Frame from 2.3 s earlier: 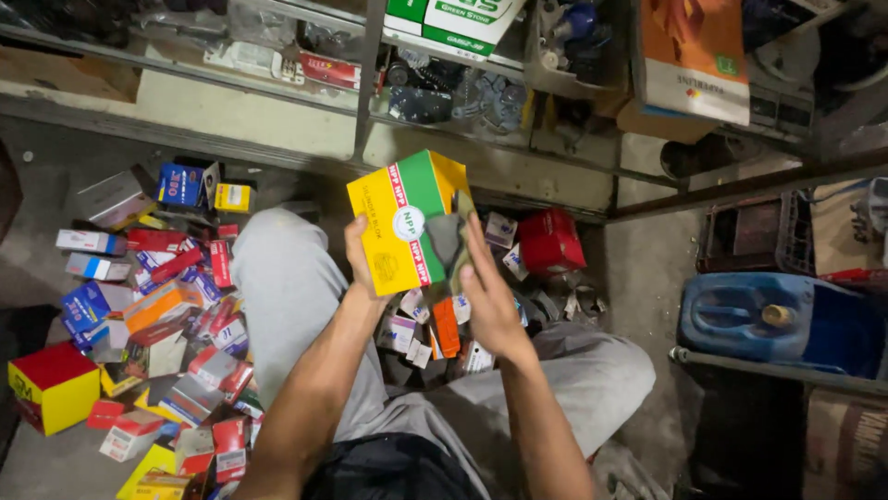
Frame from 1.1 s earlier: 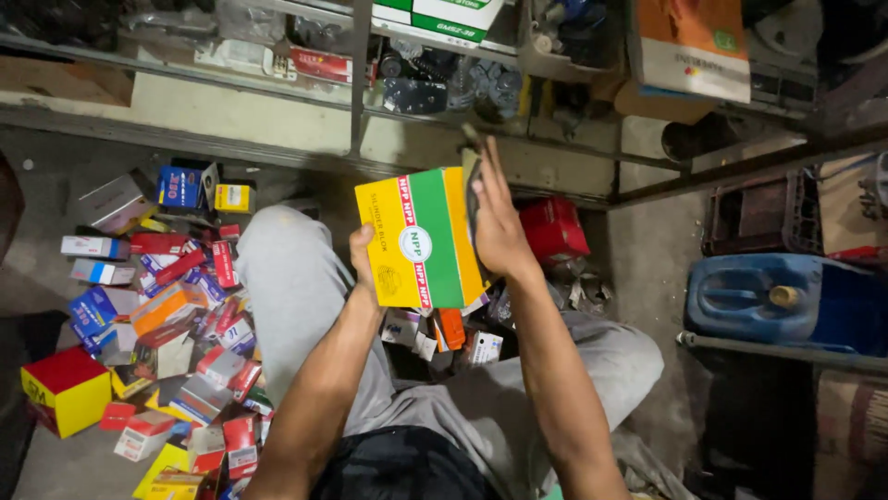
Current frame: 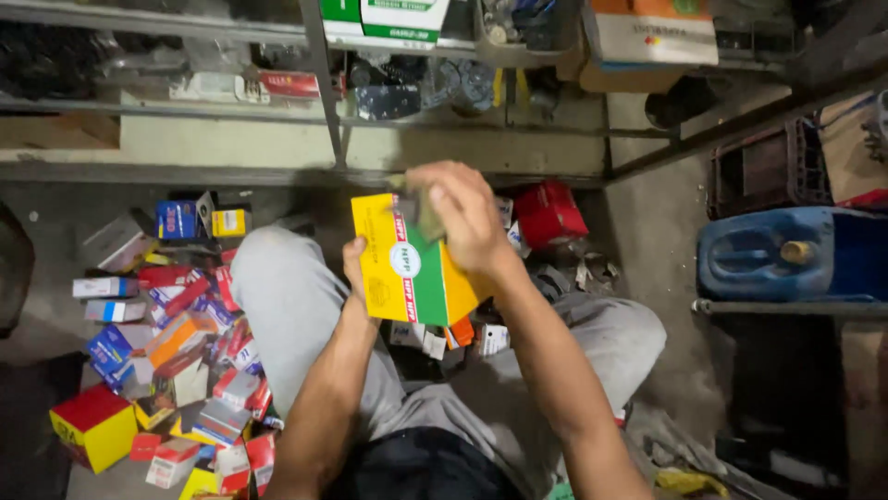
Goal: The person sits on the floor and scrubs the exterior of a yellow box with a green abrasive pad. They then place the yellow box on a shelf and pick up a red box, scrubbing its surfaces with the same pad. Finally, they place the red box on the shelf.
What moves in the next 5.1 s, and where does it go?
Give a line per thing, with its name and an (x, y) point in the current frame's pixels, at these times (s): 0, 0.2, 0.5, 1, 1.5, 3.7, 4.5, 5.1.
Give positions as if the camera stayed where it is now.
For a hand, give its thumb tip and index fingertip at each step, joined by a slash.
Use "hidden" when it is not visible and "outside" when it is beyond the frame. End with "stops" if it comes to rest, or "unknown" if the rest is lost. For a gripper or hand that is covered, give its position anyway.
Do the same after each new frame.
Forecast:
yellow and green NPP box: (413, 264) (414, 259) (404, 248) (398, 233) (408, 231) hidden hidden hidden
olive green scrubbing pad: (420, 208) (463, 182) (475, 220) (452, 224) (497, 253) (569, 210) (552, 209) (569, 214)
left hand: (359, 243)/(393, 219) (352, 246)/(384, 201) (343, 241)/(375, 213) (343, 233)/(374, 203) (332, 229)/(373, 192) unknown
right hand: (436, 191)/(416, 180) (480, 168)/(466, 183) (482, 238)/(475, 227) (474, 244)/(471, 229) (504, 248)/(501, 235) (568, 198)/(574, 187) (551, 197)/(555, 184) (568, 199)/(574, 187)

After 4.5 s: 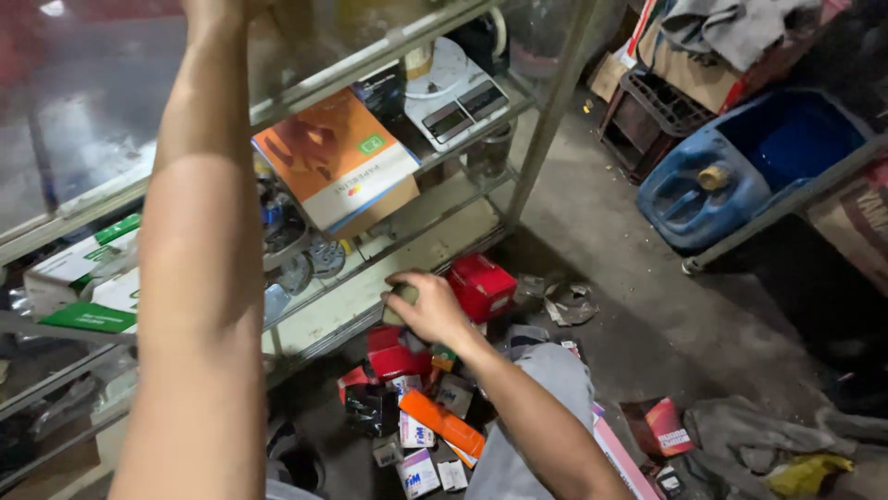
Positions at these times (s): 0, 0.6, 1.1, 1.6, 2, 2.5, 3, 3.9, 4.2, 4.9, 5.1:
olive green scrubbing pad: (398, 304) (420, 294) (427, 277) (407, 325) (376, 350) (415, 282) (482, 246) (483, 262) (461, 273) (301, 367) (290, 367)
red Honda box: (395, 353) (395, 353) (395, 353) (395, 353) (395, 353) (395, 353) (395, 353) (367, 352) (350, 347) (263, 382) (264, 384)
right hand: (385, 299)/(390, 282) (406, 287)/(412, 269) (420, 270)/(421, 251) (418, 296)/(377, 262) (392, 308)/(358, 301) (421, 284)/(418, 274) (501, 235)/(482, 226) (516, 239)/(498, 233) (465, 253)/(467, 265) (312, 388)/(307, 333) (304, 396)/(291, 340)

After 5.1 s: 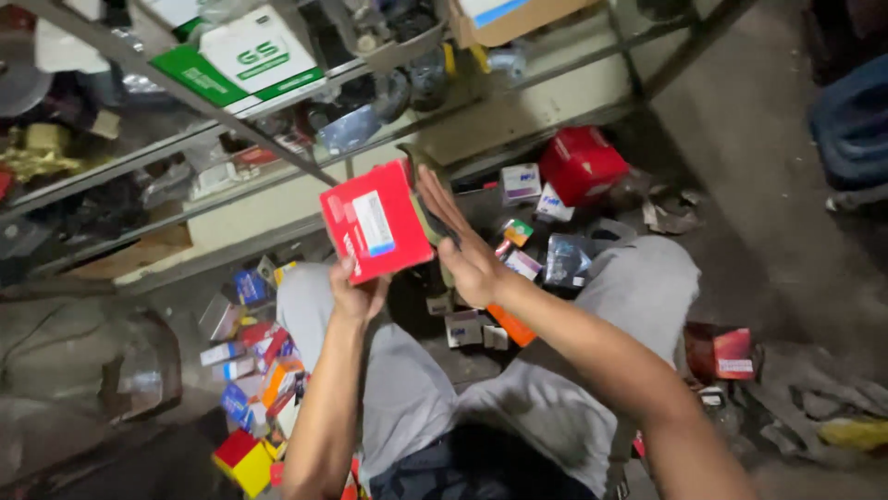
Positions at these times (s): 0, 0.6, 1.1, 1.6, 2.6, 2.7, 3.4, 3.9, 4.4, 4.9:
olive green scrubbing pad: (423, 208) (442, 174) (435, 164) (441, 208) (423, 190) (429, 196) (421, 207) (410, 253) (368, 213) (377, 256)
red Honda box: (377, 222) (398, 224) (402, 234) (370, 216) (374, 253) (385, 257) (381, 244) (351, 238) (368, 257) (361, 249)
left hand: (346, 267)/(375, 235) (368, 261)/(350, 191) (374, 278)/(360, 197) (366, 261)/(332, 190) (353, 283)/(356, 210) (349, 289)/(366, 214) (340, 244)/(384, 219) (329, 251)/(356, 217) (347, 256)/(372, 223) (346, 257)/(370, 221)
right hand: (437, 243)/(425, 182) (452, 187)/(409, 189) (459, 156)/(399, 182) (456, 188)/(417, 182) (430, 205)/(421, 165) (449, 179)/(418, 171) (425, 212)/(408, 186) (425, 261)/(417, 232) (361, 209)/(354, 163) (377, 284)/(370, 230)

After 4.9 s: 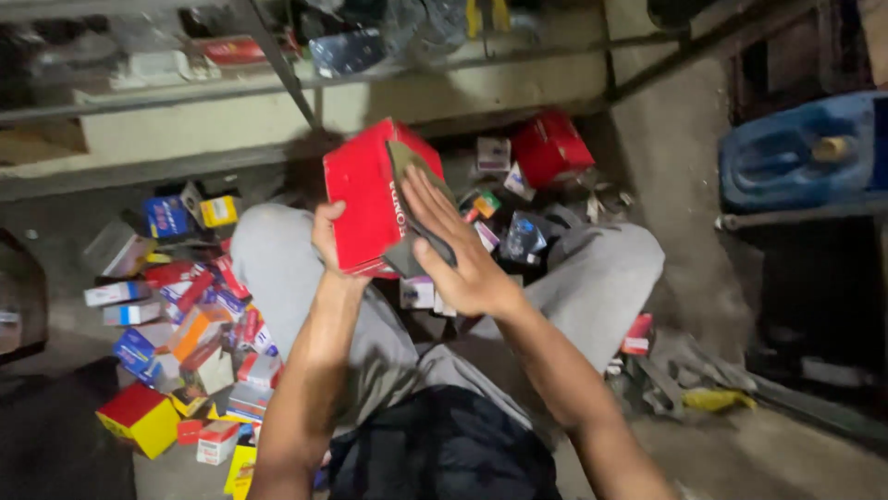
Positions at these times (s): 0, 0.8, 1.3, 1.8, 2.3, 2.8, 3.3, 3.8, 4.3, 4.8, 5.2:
olive green scrubbing pad: (416, 208) (369, 196) (417, 138) (416, 158) (460, 155) (466, 247) (467, 199) (417, 188) (389, 211) (397, 173) (443, 149)
red Honda box: (375, 199) (369, 224) (383, 217) (398, 221) (398, 208) (393, 202) (391, 200) (371, 197) (365, 198) (382, 215) (410, 224)
left hand: (338, 205)/(367, 171) (332, 215)/(365, 182) (338, 217)/(362, 180) (361, 212)/(371, 162) (356, 212)/(366, 161) (352, 218)/(355, 155) (353, 218)/(352, 152) (344, 216)/(335, 154) (340, 217)/(330, 157) (357, 221)/(348, 163) (376, 227)/(367, 168)
right hand: (416, 239)/(409, 179) (387, 230)/(368, 176) (426, 126)/(415, 129) (430, 124)/(408, 130) (452, 138)/(442, 144) (469, 195)/(450, 205) (469, 160)/(453, 174) (431, 211)/(424, 169) (412, 260)/(401, 206) (405, 186)/(393, 143) (435, 140)/(439, 132)

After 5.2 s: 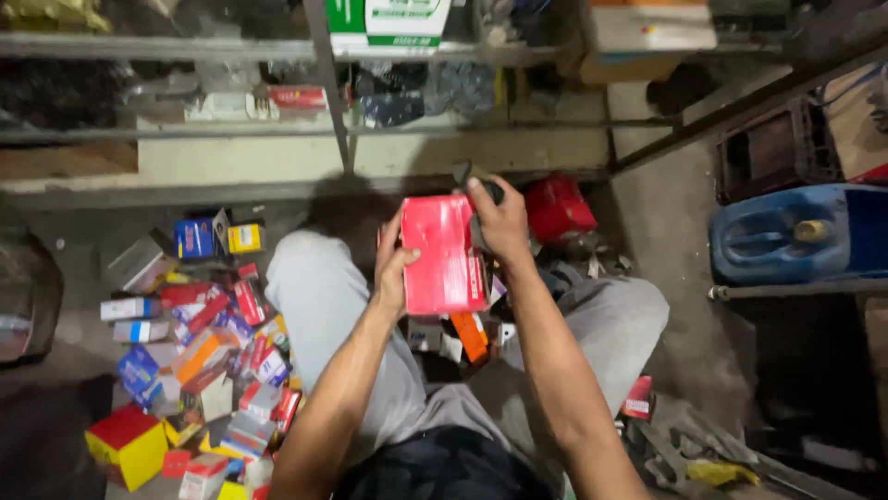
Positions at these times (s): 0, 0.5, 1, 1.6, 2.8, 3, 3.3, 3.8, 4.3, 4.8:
olive green scrubbing pad: (476, 194) (476, 270) (499, 258) (503, 295) (526, 212) (498, 190) (496, 282) (493, 188) (501, 227) (512, 216)
red Honda box: (441, 256) (423, 245) (441, 276) (477, 245) (431, 243) (450, 255) (424, 240) (442, 253) (432, 255) (419, 236)
left hand: (412, 255)/(408, 204) (390, 244)/(395, 203) (408, 254)/(431, 226) (395, 214)/(427, 222) (402, 239)/(426, 222) (407, 254)/(428, 219) (374, 248)/(398, 225) (389, 253)/(410, 217) (383, 260)/(392, 212) (375, 250)/(384, 218)
right hand: (472, 186)/(473, 181) (475, 239)/(460, 231) (513, 226)/(496, 222) (532, 244)/(501, 232) (523, 229)/(504, 195) (523, 184)/(495, 165) (509, 213)/(477, 218) (525, 188)/(496, 183) (506, 246)/(497, 223) (563, 234)/(531, 204)

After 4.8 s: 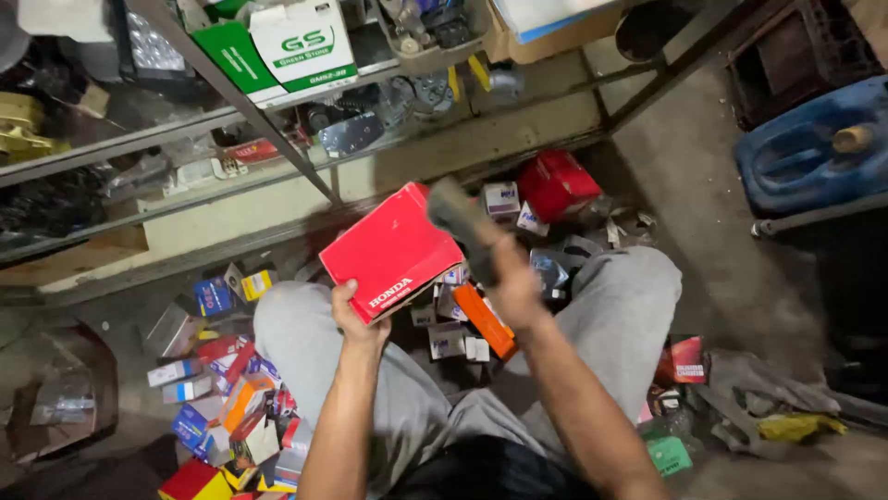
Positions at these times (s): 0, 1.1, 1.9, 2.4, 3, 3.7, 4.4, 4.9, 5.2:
olive green scrubbing pad: (459, 222) (484, 197) (470, 191) (461, 271) (461, 241) (445, 257) (451, 277) (443, 195) (442, 225)
red Honda box: (391, 254) (423, 232) (425, 269) (414, 254) (410, 256) (387, 245) (385, 247) (406, 266) (392, 251)
left hand: (348, 282)/(355, 244) (338, 250)/(379, 229) (394, 278)/(407, 255) (392, 270)/(391, 232) (386, 275)/(391, 243) (393, 278)/(383, 236) (379, 272)/(361, 235) (388, 288)/(392, 248) (374, 279)/(374, 241)
right hand: (515, 228)/(477, 203) (491, 201)/(464, 213) (462, 198)/(460, 155) (465, 266)/(467, 225) (463, 208)/(445, 210) (457, 255)/(452, 214) (461, 265)/(449, 236) (444, 178)/(429, 175) (453, 235)/(447, 214)

